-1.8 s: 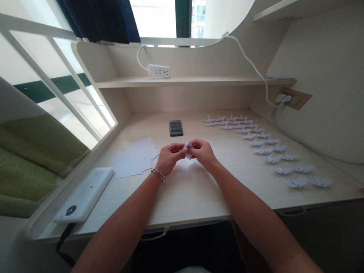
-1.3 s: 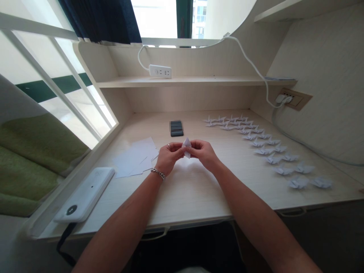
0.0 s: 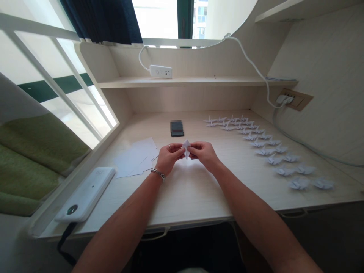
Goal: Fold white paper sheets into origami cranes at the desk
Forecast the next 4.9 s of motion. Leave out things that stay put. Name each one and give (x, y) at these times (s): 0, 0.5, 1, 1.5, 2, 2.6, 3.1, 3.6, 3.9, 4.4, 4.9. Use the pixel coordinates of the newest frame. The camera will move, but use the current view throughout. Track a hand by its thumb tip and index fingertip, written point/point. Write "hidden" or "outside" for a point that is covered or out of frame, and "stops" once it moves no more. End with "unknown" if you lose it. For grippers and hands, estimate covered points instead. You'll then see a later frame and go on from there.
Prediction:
left hand: (186, 149)/(184, 147) (187, 150)/(185, 149) (190, 153)/(187, 152) (191, 156)/(189, 154) (190, 150)/(187, 151) (189, 151)/(184, 147) (189, 150)/(184, 147) (190, 151)/(186, 147) (190, 152)/(187, 148) (191, 155)/(188, 146) (192, 156)/(189, 148)

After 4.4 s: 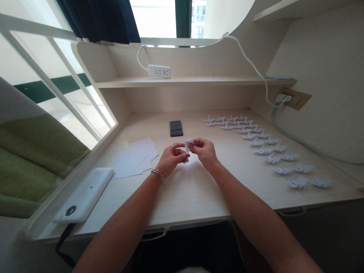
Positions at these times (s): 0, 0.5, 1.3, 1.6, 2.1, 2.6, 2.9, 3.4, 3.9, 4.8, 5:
partly folded white origami paper: (188, 146) (186, 148) (184, 153) (184, 151) (184, 153) (185, 153) (184, 150) (182, 152) (183, 147) (184, 147) (186, 145)
left hand: (189, 154)/(186, 146) (191, 156)/(187, 148) (185, 150)/(182, 147) (186, 150)/(182, 145) (185, 150)/(183, 152) (185, 149)/(182, 147) (181, 144)/(178, 139) (179, 144)/(178, 141) (186, 149)/(182, 146) (186, 151)/(183, 147) (185, 149)/(181, 149)
right hand: (187, 144)/(189, 143) (185, 146)/(187, 145) (185, 151)/(187, 149) (184, 149)/(188, 145) (184, 151)/(184, 151) (184, 150)/(186, 151) (185, 146)/(186, 149) (183, 150)/(184, 152) (187, 146)/(186, 144) (185, 149)/(185, 148) (187, 146)/(188, 145)

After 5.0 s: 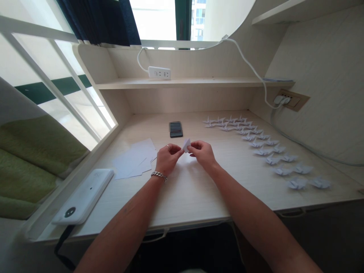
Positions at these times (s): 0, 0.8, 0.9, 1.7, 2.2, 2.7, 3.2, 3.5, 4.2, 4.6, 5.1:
partly folded white origami paper: (187, 146) (187, 145) (187, 145) (185, 148) (186, 147) (187, 146) (188, 150) (186, 153) (184, 155) (183, 155) (181, 153)
left hand: (185, 150)/(181, 150) (185, 150)/(183, 150) (185, 150)/(183, 150) (185, 150)/(185, 148) (185, 150)/(186, 146) (187, 152)/(193, 147) (187, 151)/(184, 150) (186, 151)/(186, 151) (186, 151)/(183, 152) (185, 151)/(181, 147) (184, 150)/(179, 145)
right hand: (187, 147)/(189, 146) (188, 146)/(189, 145) (187, 146)/(190, 145) (186, 149)/(186, 150) (187, 147)/(187, 148) (188, 144)/(190, 146) (187, 146)/(187, 148) (186, 148)/(186, 148) (184, 150)/(185, 149) (183, 150)/(183, 149) (180, 155)/(182, 154)

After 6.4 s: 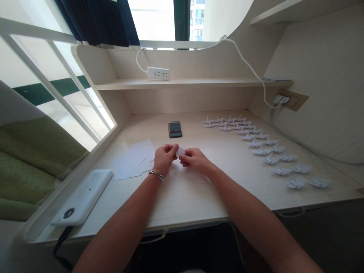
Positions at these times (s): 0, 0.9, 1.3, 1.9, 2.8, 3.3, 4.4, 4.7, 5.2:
right hand: (176, 157)/(182, 161) (181, 151)/(183, 149) (183, 149)/(183, 146) (180, 153)/(182, 152) (179, 154)/(183, 154) (180, 156)/(187, 153) (179, 154)/(182, 155) (181, 149)/(183, 153) (182, 148)/(183, 151)

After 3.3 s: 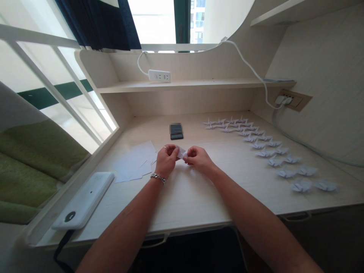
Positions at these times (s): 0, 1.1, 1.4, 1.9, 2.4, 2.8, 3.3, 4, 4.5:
left hand: (180, 148)/(177, 148) (184, 150)/(177, 145) (183, 149)/(180, 145) (186, 151)/(182, 147) (184, 149)/(182, 147) (182, 148)/(182, 150) (184, 149)/(183, 149) (184, 151)/(184, 150) (188, 153)/(187, 152)
right hand: (182, 158)/(188, 155) (180, 157)/(183, 157) (183, 152)/(185, 155) stops

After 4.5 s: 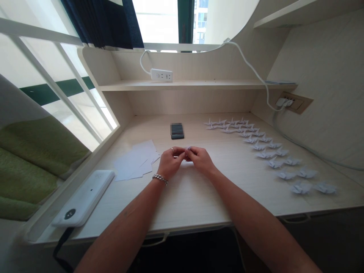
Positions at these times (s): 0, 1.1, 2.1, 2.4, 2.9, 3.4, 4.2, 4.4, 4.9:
left hand: (189, 153)/(188, 152) (185, 153)/(183, 154) (185, 154)/(184, 155) (189, 154)/(185, 159) (189, 154)/(185, 162) (189, 164)/(182, 166) (188, 151)/(184, 156) stops
right hand: (184, 150)/(184, 155) (183, 155)/(177, 154) (191, 147)/(191, 155) (190, 148)/(190, 156) (185, 149)/(186, 152) (189, 146)/(191, 150) (185, 152)/(187, 147) (184, 154)/(187, 148) (184, 151)/(188, 149)

